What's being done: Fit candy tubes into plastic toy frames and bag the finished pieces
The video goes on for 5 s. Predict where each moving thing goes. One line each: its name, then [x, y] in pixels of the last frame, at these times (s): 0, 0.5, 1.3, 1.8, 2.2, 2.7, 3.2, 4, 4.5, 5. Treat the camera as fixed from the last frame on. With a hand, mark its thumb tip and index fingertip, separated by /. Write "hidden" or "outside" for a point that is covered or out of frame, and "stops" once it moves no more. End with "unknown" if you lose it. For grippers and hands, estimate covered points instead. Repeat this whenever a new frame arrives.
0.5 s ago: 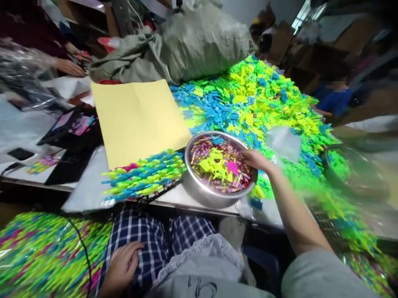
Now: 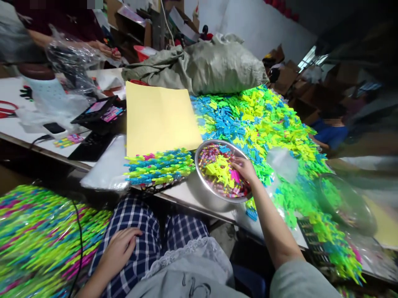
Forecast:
pink plastic toy frame: [235, 175] [235, 175] [174, 215] [169, 215] [170, 217] [172, 218] [166, 220] [160, 242] [160, 236] [157, 234]
candy tube with red cap: hidden [247, 175] [193, 218] [190, 222] [190, 222] [197, 224] [193, 221] [177, 230] [177, 233] [180, 239]
left hand: [136, 238]/[142, 235] [136, 239]/[142, 236] [177, 221]/[173, 216] [172, 217]/[170, 213] [176, 218]/[174, 212] [181, 217]/[177, 213] [175, 225]/[169, 220] [153, 242]/[164, 237] [146, 235]/[161, 231] [166, 239]/[163, 232]
right hand: [233, 164]/[233, 162] [241, 169]/[241, 164] [197, 209]/[189, 213] [187, 222]/[191, 220] [189, 219]/[191, 223] [191, 224]/[198, 225] [189, 223]/[194, 222] [169, 234]/[168, 234] [170, 236]/[176, 248] [183, 233]/[180, 246]

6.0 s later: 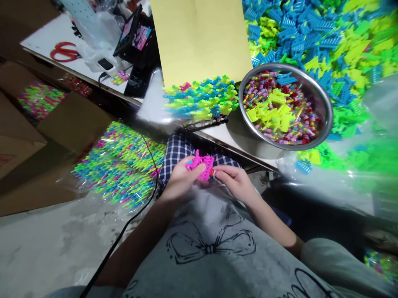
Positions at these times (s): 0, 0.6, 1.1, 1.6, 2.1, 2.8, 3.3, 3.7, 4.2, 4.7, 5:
pink plastic toy frame: [202, 166] [193, 163] [189, 160] [183, 153] [205, 126] [199, 128] [198, 127] [196, 126] [194, 124] [190, 117] [190, 117]
candy tube with red cap: [214, 172] [208, 169] [204, 167] [200, 159] hidden hidden hidden hidden hidden hidden hidden
left hand: [205, 164]/[204, 162] [200, 162]/[197, 161] [196, 159]/[195, 159] [190, 151]/[188, 150] [174, 125]/[184, 137] [184, 134]/[191, 143] [184, 135]/[192, 143] unknown
right hand: [215, 173]/[209, 172] [204, 174]/[202, 155] [200, 169]/[195, 154] [196, 163]/[195, 149] [203, 141]/[203, 141] [196, 135]/[194, 135] [197, 135]/[195, 137] [195, 134]/[194, 138] [195, 131]/[193, 135] [304, 123]/[301, 115] [306, 120]/[304, 116]

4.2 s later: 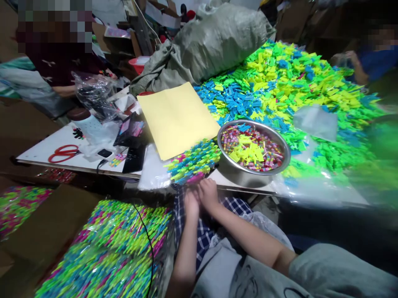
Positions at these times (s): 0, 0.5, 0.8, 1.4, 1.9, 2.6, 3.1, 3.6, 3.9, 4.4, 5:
yellow plastic toy frame: hidden hidden hidden hidden [256, 160] [211, 210] [219, 210] [208, 212] [206, 210] [209, 210] [208, 212]
candy tube with red cap: hidden hidden hidden hidden hidden [237, 205] [229, 199] [231, 221] [227, 211] [225, 213] [230, 215]
left hand: [190, 188]/[196, 193] [196, 197]/[197, 197] [191, 200]/[193, 199] unknown
right hand: [198, 184]/[196, 188] [274, 152]/[269, 147] [274, 149]/[272, 146] [262, 161]/[264, 161] [254, 161]/[256, 158] [234, 192]/[228, 203] [230, 201]/[226, 196] [227, 221]/[219, 212] [223, 217]/[219, 206] [225, 217]/[220, 212] [226, 221]/[222, 215]

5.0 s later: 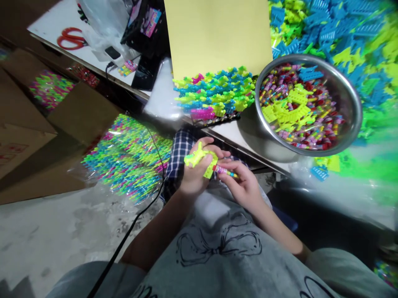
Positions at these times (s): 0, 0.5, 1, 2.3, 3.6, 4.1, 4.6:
yellow plastic toy frame: [203, 160] [201, 156] [209, 132] [212, 131] hidden hidden hidden
candy tube with red cap: [226, 172] [215, 164] hidden hidden hidden hidden hidden
rack of assembled colorful toys: [215, 94] [215, 94] [215, 94] [215, 103] [218, 103] stops
clear plastic bag: [160, 94] [160, 94] [160, 94] [160, 94] [160, 90] [159, 103] [160, 102]
left hand: [213, 155]/[210, 142] [207, 148]/[210, 146] [188, 128]/[195, 132] [214, 139]/[215, 137] [171, 102]/[175, 106] [165, 128]/[154, 106] [161, 125]/[161, 110]
right hand: [220, 175]/[218, 168] [213, 170]/[212, 165] [208, 142]/[209, 141] [211, 138]/[209, 132] [221, 155]/[222, 151] [180, 116]/[171, 127] [169, 118]/[168, 127]

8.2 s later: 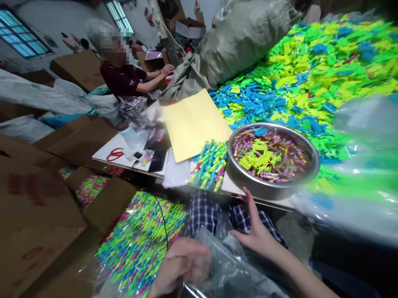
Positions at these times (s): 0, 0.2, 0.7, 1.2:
clear plastic bag: [227, 267] [229, 266] [198, 244] [181, 147]
left hand: [190, 264]/[205, 261] [193, 270]/[208, 241] [144, 228]/[160, 194] [191, 199]/[194, 188]
right hand: [235, 229]/[249, 193] [236, 249]/[230, 244] [222, 215]/[223, 226] [212, 124]/[213, 126]

